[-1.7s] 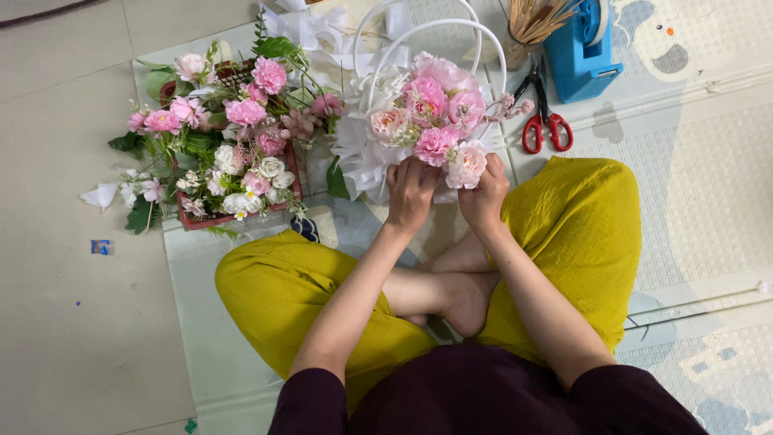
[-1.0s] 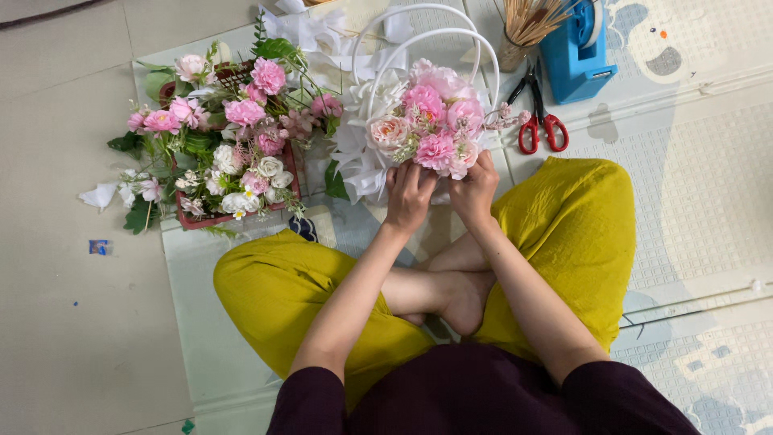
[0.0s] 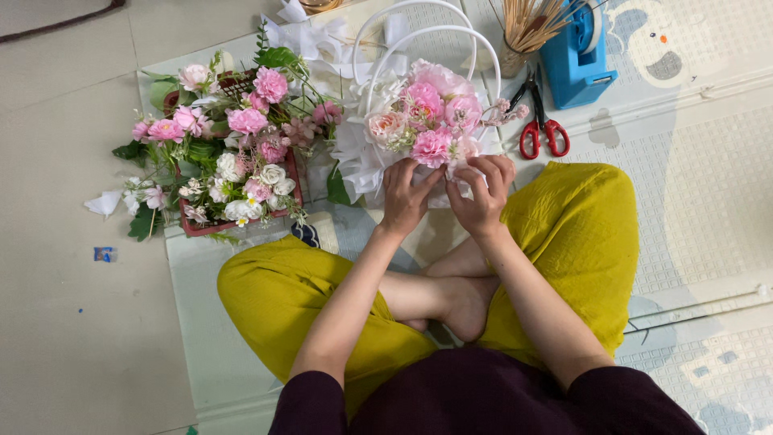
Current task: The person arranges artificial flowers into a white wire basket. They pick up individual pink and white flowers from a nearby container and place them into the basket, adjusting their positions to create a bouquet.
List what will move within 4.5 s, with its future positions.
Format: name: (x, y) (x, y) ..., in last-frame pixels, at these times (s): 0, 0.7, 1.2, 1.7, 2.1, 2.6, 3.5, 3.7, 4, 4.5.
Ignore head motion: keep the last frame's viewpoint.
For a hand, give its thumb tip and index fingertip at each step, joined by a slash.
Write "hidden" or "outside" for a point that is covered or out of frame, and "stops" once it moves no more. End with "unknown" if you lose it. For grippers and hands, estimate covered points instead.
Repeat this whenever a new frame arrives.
large white rose: (243, 210) (243, 210) (243, 210) (243, 210) (243, 210) (243, 210) (250, 196) (212, 181) (172, 197) (369, 175)
left hand: (432, 180)/(445, 168) (426, 180)/(426, 171) (425, 173)/(427, 182) (428, 179)/(427, 186) (427, 178)/(427, 183) (429, 177)/(429, 182) (250, 201)/(243, 192) (212, 187)/(203, 183) (152, 209)/(172, 189) (336, 157)/(345, 175)
right hand: (452, 173)/(455, 174) (528, 161)/(543, 149) (446, 172)/(464, 142) (445, 174)/(470, 150) (455, 176)/(456, 176) (440, 178)/(431, 160) (440, 184)/(424, 162) stops

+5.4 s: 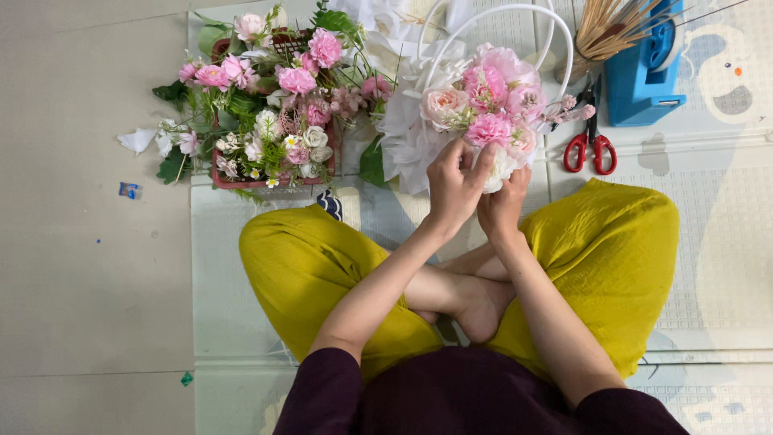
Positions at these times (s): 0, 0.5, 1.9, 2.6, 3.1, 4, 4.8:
left hand: (494, 146)/(466, 171) (475, 192)/(482, 145) (477, 174)/(475, 162) (492, 169)/(478, 156) (484, 175)/(472, 169) (480, 169)/(474, 157) (477, 162)/(479, 146)
right hand: (487, 170)/(489, 155) (479, 164)/(506, 151) (492, 166)/(497, 166) (488, 170)/(492, 181) (495, 165)/(500, 162) (482, 176)/(487, 176) (483, 165)/(487, 162)

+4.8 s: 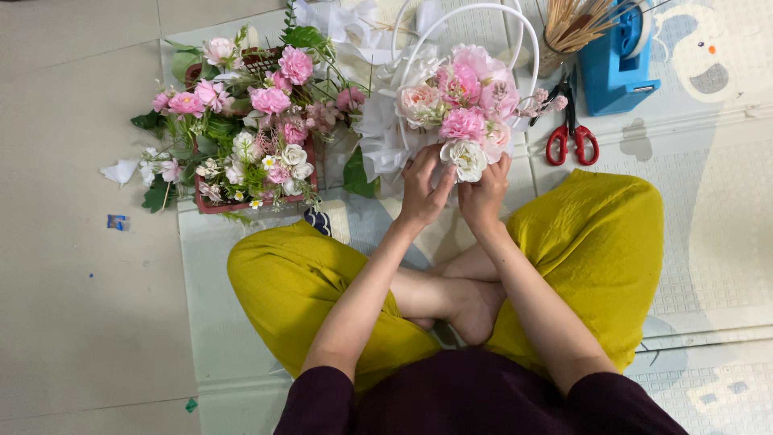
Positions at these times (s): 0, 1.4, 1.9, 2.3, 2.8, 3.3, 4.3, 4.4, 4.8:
left hand: (453, 167)/(455, 150) (438, 157)/(442, 136) (442, 154)/(444, 156) (440, 164)/(442, 161) (439, 161)/(442, 158) (450, 139)/(454, 137) (442, 145)/(439, 145) (443, 146)/(440, 145) (423, 147)/(425, 156)
right hand: (463, 167)/(467, 164) (484, 169)/(496, 152) (483, 169)/(496, 155) (479, 169)/(491, 155) (482, 161)/(493, 151) stops

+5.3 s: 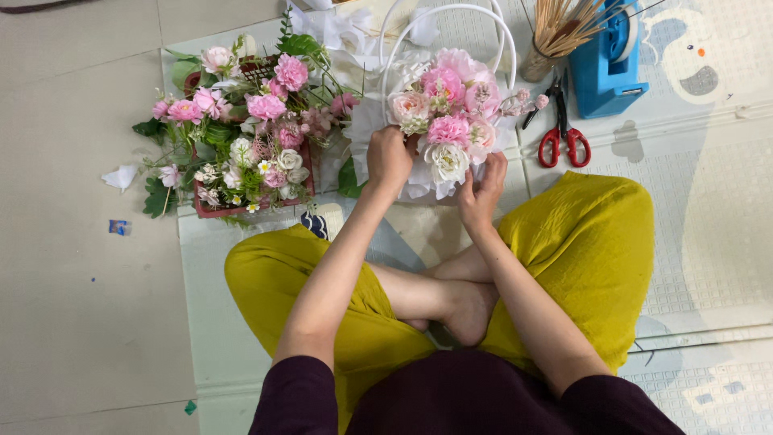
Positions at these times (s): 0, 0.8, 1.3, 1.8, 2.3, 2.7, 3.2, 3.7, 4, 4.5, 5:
ruffled white flower: (242, 152) (242, 152) (242, 152) (242, 152) (242, 152) (242, 152) (240, 153) (152, 183) (151, 189) (361, 184) (202, 178)
left hand: (416, 134)/(409, 145) (429, 173)/(423, 152) (432, 170)/(417, 146) (392, 156)/(396, 157) (252, 147)/(249, 144) (202, 167)/(189, 159) (235, 152)/(231, 155) (129, 193)/(133, 185) (129, 201)/(135, 171) (339, 176)/(347, 159) (186, 178)/(180, 162)
right hand: (470, 170)/(480, 157) (473, 181)/(484, 151) (483, 177)/(479, 169) (477, 155)/(500, 130) (478, 161)/(487, 142) (479, 165)/(488, 147) (474, 163)/(484, 143) (479, 165)/(489, 145) (471, 177)/(478, 154) (472, 170)/(490, 164) (470, 170)/(488, 155)

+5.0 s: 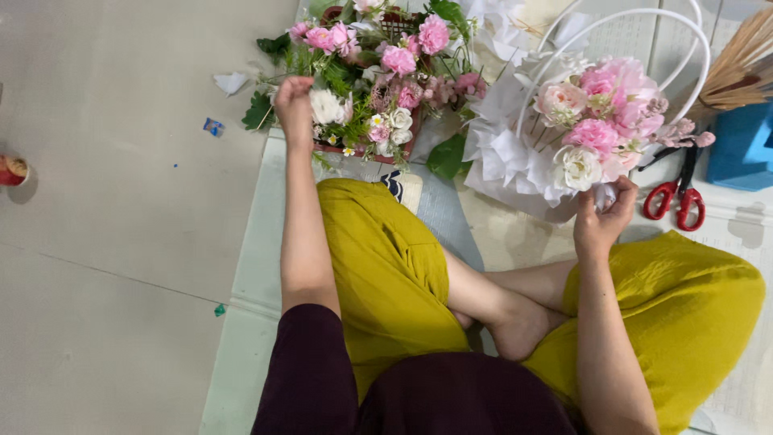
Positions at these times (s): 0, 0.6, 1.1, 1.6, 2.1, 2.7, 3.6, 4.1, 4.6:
light pink rose: (379, 132) (375, 127) (345, 98) (332, 82) (347, 86) (352, 80) (386, 90) (379, 92) (347, 69)
left hand: (309, 101)/(312, 84) (384, 138)/(370, 116) (345, 103)/(341, 96) (340, 101)/(317, 84) (355, 112)/(362, 88) (358, 95)/(338, 66) (373, 93)/(373, 85) (357, 91)/(348, 57) (359, 79)/(336, 61)

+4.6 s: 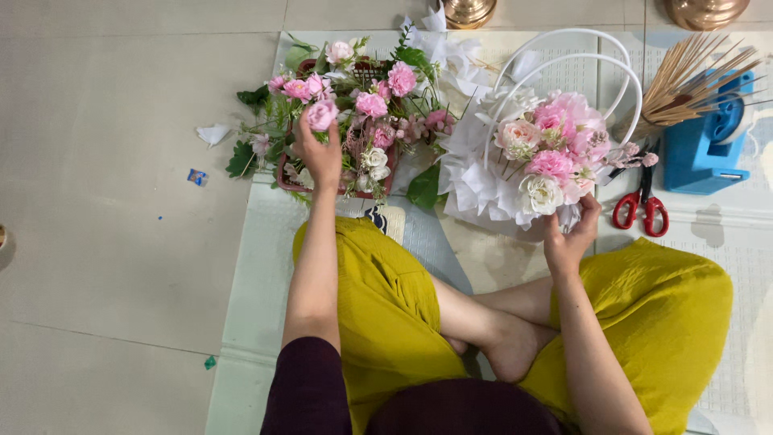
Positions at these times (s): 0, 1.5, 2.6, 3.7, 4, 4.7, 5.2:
light pink rose: (321, 115) (595, 220) (577, 246) (576, 218) (619, 237) (596, 224) (564, 205)
left hand: (333, 123)/(310, 108) (594, 228)/(593, 200) (582, 251)/(570, 231) (557, 256)/(559, 239) (542, 223)/(553, 204) (532, 222)/(540, 216) (537, 225)/(543, 212)
right hand: (551, 211)/(577, 197) (555, 210)/(563, 213) (543, 211)/(541, 198) (540, 211)/(553, 210) (560, 208)/(556, 206) (555, 205)/(562, 200) (554, 219)/(555, 197)

